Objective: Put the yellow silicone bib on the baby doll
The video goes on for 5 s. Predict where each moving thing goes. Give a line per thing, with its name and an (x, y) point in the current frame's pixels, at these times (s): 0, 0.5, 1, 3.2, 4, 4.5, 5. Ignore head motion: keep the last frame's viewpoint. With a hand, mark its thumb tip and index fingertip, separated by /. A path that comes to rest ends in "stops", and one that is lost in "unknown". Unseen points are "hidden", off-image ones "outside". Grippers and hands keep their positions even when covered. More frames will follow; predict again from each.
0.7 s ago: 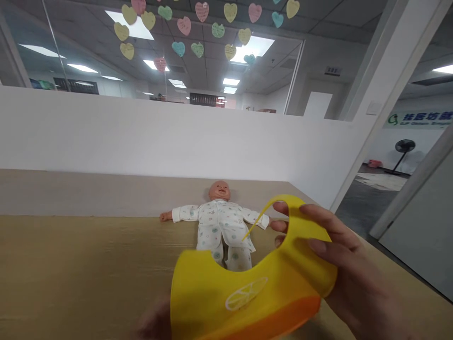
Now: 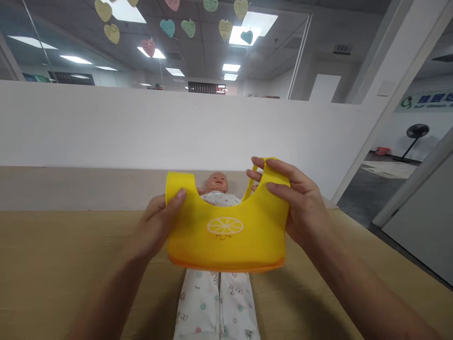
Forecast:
yellow silicone bib with orange pocket: (226, 234) (219, 204) (216, 209) (222, 223) stops
left hand: (188, 191)/(198, 190) (202, 168)/(206, 173) (206, 182)/(205, 184) (207, 188)/(210, 186) unknown
right hand: (269, 184)/(267, 166) (245, 168)/(242, 156) (234, 183)/(232, 172) (221, 189)/(220, 187) (223, 190)/(221, 185) stops

